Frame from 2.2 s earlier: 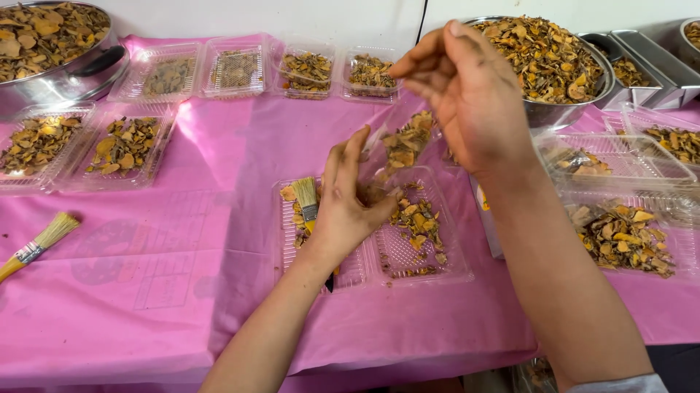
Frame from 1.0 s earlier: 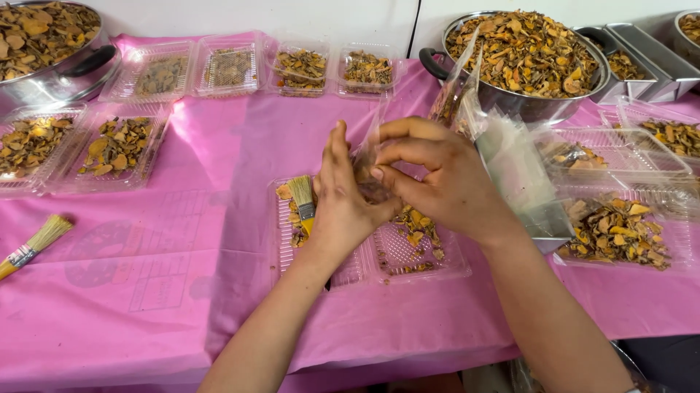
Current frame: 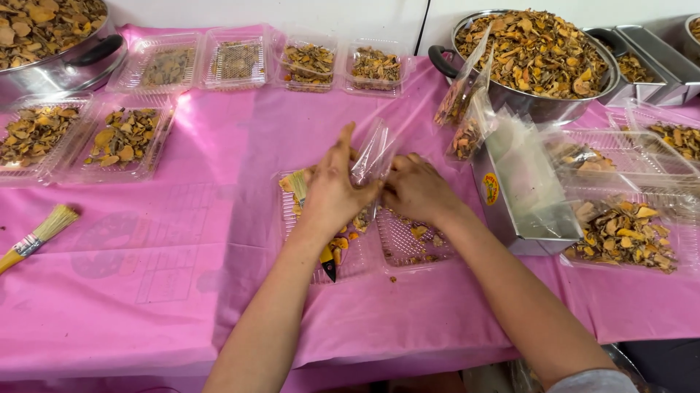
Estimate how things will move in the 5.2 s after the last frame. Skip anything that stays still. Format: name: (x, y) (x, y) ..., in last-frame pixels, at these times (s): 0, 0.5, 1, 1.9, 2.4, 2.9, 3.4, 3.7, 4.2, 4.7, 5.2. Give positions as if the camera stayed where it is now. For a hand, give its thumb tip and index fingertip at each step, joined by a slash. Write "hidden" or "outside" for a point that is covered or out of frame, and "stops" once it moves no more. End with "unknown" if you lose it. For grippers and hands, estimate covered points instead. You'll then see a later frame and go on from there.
small clear plastic bag: (372, 164) (394, 175) (385, 174) (399, 163) (395, 166) (390, 171) (372, 147) (345, 162) (360, 188) (356, 195) (351, 203)
handful of dried turmeric slices: (421, 229) (420, 234) (405, 225) (469, 121) (432, 145) hidden hidden hidden hidden hidden hidden
left hand: (377, 188)/(350, 128) (410, 215)/(372, 147) (373, 220)/(364, 149) (381, 202)/(378, 132) (377, 201)/(380, 138) (391, 202)/(371, 131) (365, 177)/(336, 121) (348, 162)/(314, 121) (366, 181)/(367, 172) (365, 184)/(367, 164) (352, 199)/(357, 197)
right hand: (383, 200)/(388, 190) (427, 256)/(406, 217) (427, 244)/(399, 230) (445, 132)/(463, 107) (423, 163)/(427, 134) (403, 155)/(390, 143) (426, 140)/(410, 129) (382, 199)/(373, 190) (386, 199)/(379, 190) (383, 199)/(376, 190) (372, 222)/(366, 200)

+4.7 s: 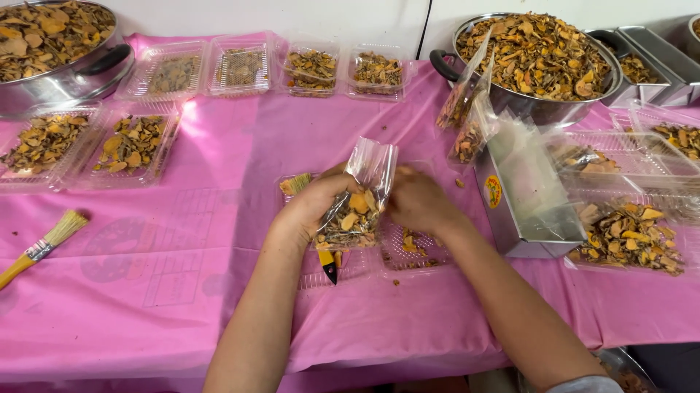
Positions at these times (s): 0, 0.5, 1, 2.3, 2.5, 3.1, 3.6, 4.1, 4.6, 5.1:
small clear plastic bag: (359, 199) (354, 207) (366, 215) (366, 198) (354, 196) (346, 191) stops
open clear plastic clamshell tray: (372, 224) (372, 224) (372, 225) (350, 210) (354, 196) stops
left hand: (368, 188)/(370, 168) (356, 203)/(360, 200) (363, 221)/(375, 209) (364, 192)/(373, 178) (349, 180)/(352, 175) (342, 176)/(343, 172) (341, 178)/(341, 175) (342, 180)/(345, 175) (349, 186)/(353, 177) (348, 182)/(348, 173)
right hand: (386, 203)/(379, 193) (375, 225)/(369, 203) (371, 227)/(363, 198) (411, 190)/(413, 173) (399, 177)/(403, 161) (376, 190)/(375, 186) (377, 190)/(376, 189) (373, 185)/(361, 174) (359, 206)/(345, 184) (390, 209)/(381, 194)

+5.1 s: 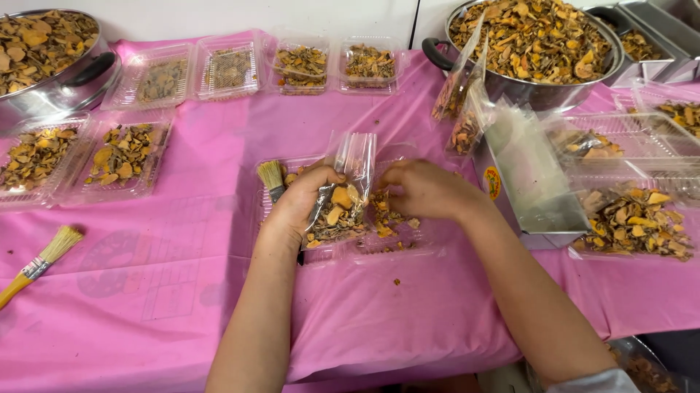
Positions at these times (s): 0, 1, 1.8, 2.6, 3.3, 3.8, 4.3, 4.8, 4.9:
small clear plastic bag: (346, 193) (359, 178) (367, 180) (360, 173) (360, 170) (360, 169) (357, 161) (386, 157) (387, 154)
left hand: (344, 184)/(344, 175) (369, 213)/(342, 152) (362, 223)/(345, 153) (365, 211)/(347, 154) (372, 206)/(354, 151) (377, 202)/(361, 153) (383, 192)/(359, 148) (418, 212)/(372, 142) (409, 203)/(374, 141)
right hand: (389, 209)/(379, 194) (367, 210)/(377, 209) (388, 116)/(395, 143) (371, 131)/(382, 139) (365, 119)/(383, 142) (385, 122)/(372, 138) (384, 160)/(383, 148) (401, 123)/(394, 120) (410, 119)/(401, 116)

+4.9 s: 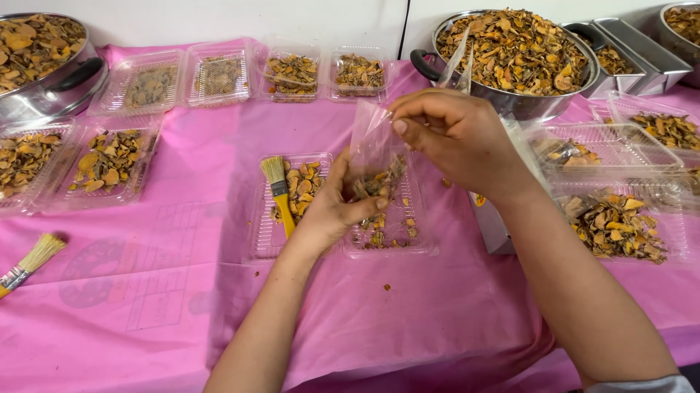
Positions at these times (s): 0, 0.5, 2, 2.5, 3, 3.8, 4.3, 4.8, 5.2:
small clear plastic bag: (375, 158) (307, 144) (331, 150) (328, 150) (339, 154) (349, 161) (346, 161) (359, 156) (371, 169)
left hand: (397, 207)/(363, 145) (324, 158)/(315, 150) (330, 170)/(327, 161) (328, 170)/(323, 164) (337, 173)/(333, 166) (345, 178)/(343, 171) (345, 177)/(341, 171) (358, 182)/(345, 157) (372, 210)/(350, 148)
right hand: (398, 124)/(389, 121) (385, 188)/(378, 180) (357, 234)/(352, 211) (406, 220)/(396, 214) (403, 227)/(387, 214) (387, 250)/(348, 236) (383, 253)/(362, 248) (412, 198)/(399, 176) (400, 149)/(395, 124)

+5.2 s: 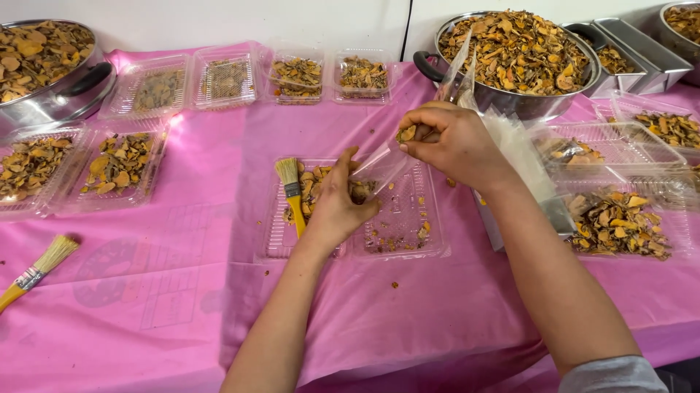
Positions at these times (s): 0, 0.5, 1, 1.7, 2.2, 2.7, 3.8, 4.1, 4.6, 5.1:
small clear plastic bag: (377, 171) (372, 175) (366, 171) (384, 172) (392, 161) (369, 148) (372, 157) (374, 157) (381, 162) (366, 155)
left hand: (378, 211)/(356, 151) (378, 203)/(353, 149) (376, 194)/(353, 152) (418, 219)/(366, 140) (382, 204)/(361, 154) (363, 184)/(337, 144) (389, 193)/(358, 162) (392, 195)/(360, 164) (381, 199)/(354, 167) (377, 189)/(351, 160)
right hand: (406, 151)/(401, 127) (405, 179)/(389, 159) (393, 169)/(393, 168) (387, 141)/(379, 134) (417, 102)/(420, 107) (434, 120)/(431, 101) (374, 251)/(369, 250) (418, 236)/(411, 233) (417, 258)/(409, 248) (397, 249)/(380, 242)

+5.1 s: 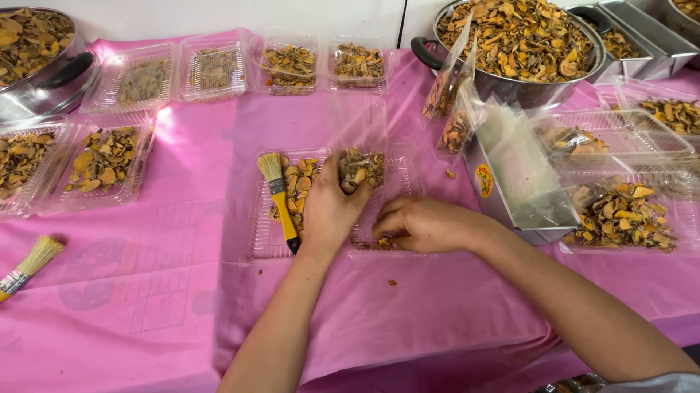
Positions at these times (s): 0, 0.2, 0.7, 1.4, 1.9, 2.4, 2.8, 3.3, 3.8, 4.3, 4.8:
small clear plastic bag: (360, 147) (360, 146) (372, 149) (387, 152) (377, 152) (377, 171) (379, 178) (383, 181) (374, 173) (377, 167) (365, 167)
left hand: (373, 183)/(345, 152) (372, 183)/(344, 154) (376, 187)/(351, 151) (381, 195)/(358, 151) (390, 198)/(369, 155) (361, 163)/(367, 161) (355, 162)/(361, 165) (357, 162)/(355, 162) (338, 154)/(340, 154) (342, 155)/(342, 156) (328, 154)/(330, 154)
right hand: (393, 244)/(376, 237) (390, 254)/(366, 255) (395, 231)/(383, 232) (428, 115)/(421, 104) (395, 156)/(400, 135) (398, 159)/(408, 118) (424, 140)/(434, 129) (444, 121)/(460, 114) (391, 155)/(394, 145) (403, 145)/(415, 113) (387, 161)/(387, 145)

